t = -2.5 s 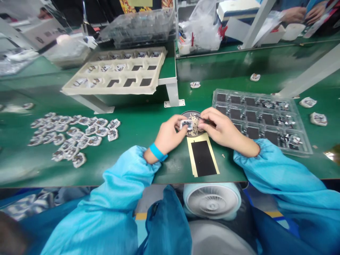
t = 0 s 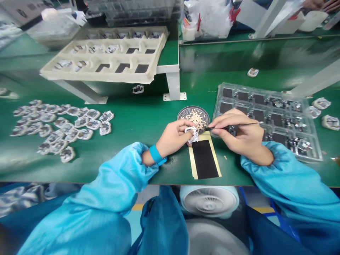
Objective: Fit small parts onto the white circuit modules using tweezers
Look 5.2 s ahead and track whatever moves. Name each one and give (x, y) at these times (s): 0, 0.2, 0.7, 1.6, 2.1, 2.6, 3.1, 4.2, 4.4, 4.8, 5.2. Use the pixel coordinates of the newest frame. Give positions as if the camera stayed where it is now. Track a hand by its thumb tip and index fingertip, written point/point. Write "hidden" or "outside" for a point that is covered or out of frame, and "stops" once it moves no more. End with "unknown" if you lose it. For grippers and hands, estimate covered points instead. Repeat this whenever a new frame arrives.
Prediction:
black tweezers: (234, 125) (228, 128) (229, 127) (226, 121) (298, 88) (291, 88) (215, 120) (214, 128) (211, 129) (213, 136) (212, 130)
white circuit module: (192, 134) (192, 134) (192, 134) (194, 131) (198, 123) (199, 135) (193, 127) (202, 121) (203, 121) (204, 121) (208, 123)
small dark circuit board: hidden hidden hidden hidden hidden hidden (200, 125) (197, 126) (196, 126) (196, 135) (196, 128)
left hand: (197, 133)/(197, 127) (197, 133)/(197, 128) (196, 132)/(197, 126) (196, 126)/(198, 121) (195, 127)/(188, 114) (197, 123)/(192, 125) (189, 121)/(192, 117) (195, 121)/(197, 111) (197, 123)/(197, 113) (191, 120)/(193, 110) (194, 123)/(198, 112)
right hand: (212, 131)/(215, 130) (210, 132)/(211, 131) (210, 133)/(212, 129) (212, 128)/(214, 125) (298, 80)/(268, 99) (275, 100)/(283, 99) (202, 127)/(202, 128) (201, 130)/(206, 135) (200, 130)/(207, 137) (199, 138)/(216, 143) (201, 131)/(210, 138)

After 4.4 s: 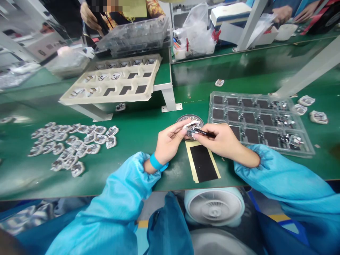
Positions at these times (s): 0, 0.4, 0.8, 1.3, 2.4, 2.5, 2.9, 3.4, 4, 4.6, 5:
black tweezers: (205, 133) (206, 139) (205, 135) (205, 138) (206, 136) (205, 136) (204, 138) (208, 134) (207, 127) (206, 127) (207, 124)
white circuit module: (191, 127) (192, 127) (194, 128) (194, 127) (194, 127) (195, 128) (198, 130) stops
small dark circuit board: (191, 132) (192, 140) (191, 134) (192, 136) (191, 135) (192, 134) (191, 136) (192, 135) (191, 133) hidden hidden
left hand: (190, 130)/(191, 121) (186, 128)/(187, 119) (188, 130)/(191, 120) (186, 129)/(188, 119) (187, 129)/(189, 119) (188, 131)/(190, 121) (189, 134)/(194, 125) (189, 130)/(190, 120) (186, 131)/(191, 124) (194, 139)/(193, 124) (194, 135)/(193, 123)
right hand: (194, 136)/(202, 141) (194, 143)/(210, 146) (195, 136)/(205, 141) (196, 141)/(210, 145) (195, 139)/(204, 143) (196, 137)/(205, 142) (195, 141)/(207, 143) (196, 137)/(207, 142) (195, 136)/(210, 144) (195, 135)/(209, 142) (196, 136)/(200, 127)

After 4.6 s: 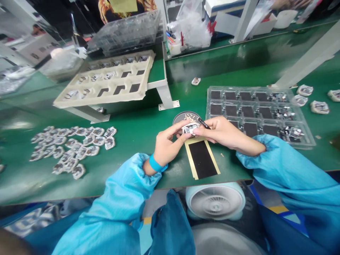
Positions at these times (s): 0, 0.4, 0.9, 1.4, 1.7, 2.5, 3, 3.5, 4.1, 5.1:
black tweezers: (203, 123) (204, 120) (202, 124) (200, 123) (202, 123) (202, 132) (203, 120) (223, 103) (215, 114) (206, 127)
white circuit module: (190, 130) (190, 128) (190, 130) (189, 132) (186, 131) (186, 133) (174, 124) (153, 102) (142, 104) (142, 104)
white circuit module: (196, 81) (196, 81) (196, 81) (196, 81) (196, 81) (196, 81) (196, 81) (196, 81) hidden (181, 130)
left hand: (191, 136)/(190, 121) (191, 132)/(190, 120) (193, 132)/(191, 124) (192, 131)/(190, 128) (192, 131)/(191, 128) (189, 134)/(191, 130) (173, 124)/(174, 124) (156, 104)/(157, 111) (184, 88)/(179, 83) (189, 127)/(186, 123)
right hand: (192, 132)/(207, 139) (193, 133)/(197, 123) (191, 133)/(195, 132) (187, 135)/(194, 132) (190, 134)/(194, 127) (194, 134)/(191, 132) (195, 126)/(194, 125) (216, 106)/(210, 116) (207, 122)/(205, 121) (199, 132)/(199, 129)

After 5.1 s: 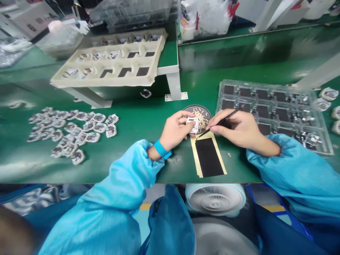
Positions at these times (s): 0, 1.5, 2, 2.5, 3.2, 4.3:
black tweezers: (218, 124) (232, 117) (227, 113) (338, 79) (315, 88) (216, 112)
white circuit module: (192, 125) (201, 122) (201, 121) (208, 129) (203, 133) (201, 119)
small dark circuit board: hidden hidden hidden hidden (300, 98) (199, 122)
left hand: (197, 122)/(194, 118) (202, 121)/(196, 116) (197, 116)/(195, 113) (203, 125)/(199, 119) (199, 118)/(203, 122) (198, 127)/(198, 108)
right hand: (210, 129)/(210, 126) (214, 123)/(214, 121) (216, 122)/(216, 118) (316, 85)/(325, 90) (305, 98)/(316, 94) (203, 120)/(204, 126)

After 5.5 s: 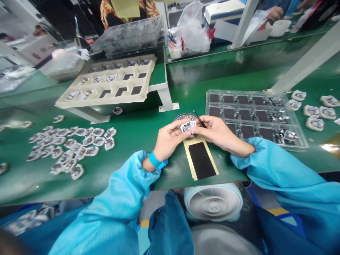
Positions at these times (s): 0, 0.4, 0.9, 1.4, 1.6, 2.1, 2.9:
black tweezers: (199, 119) (200, 121) (203, 120) (201, 120) (206, 118) (199, 131) (203, 122)
left hand: (193, 134)/(190, 120) (193, 131)/(191, 120) (193, 130)/(190, 128) (192, 132)/(191, 128) (189, 134)/(191, 130) (187, 134)/(191, 131) (138, 104)/(138, 105)
right hand: (190, 130)/(193, 127) (190, 131)/(191, 129) (189, 130)/(195, 130) (195, 124)/(196, 125) (197, 123)/(197, 124) (194, 134)/(190, 131) (198, 124)/(198, 123)

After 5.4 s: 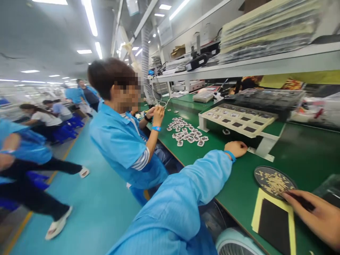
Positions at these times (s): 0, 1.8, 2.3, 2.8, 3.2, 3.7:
black tweezers: hidden hidden (299, 210) (294, 199) hidden hidden
left hand: (247, 148)/(247, 148) (253, 154)/(255, 148) (252, 154)/(255, 149) (254, 152)/(255, 148) (252, 152)/(252, 147) (256, 152)/(255, 148)

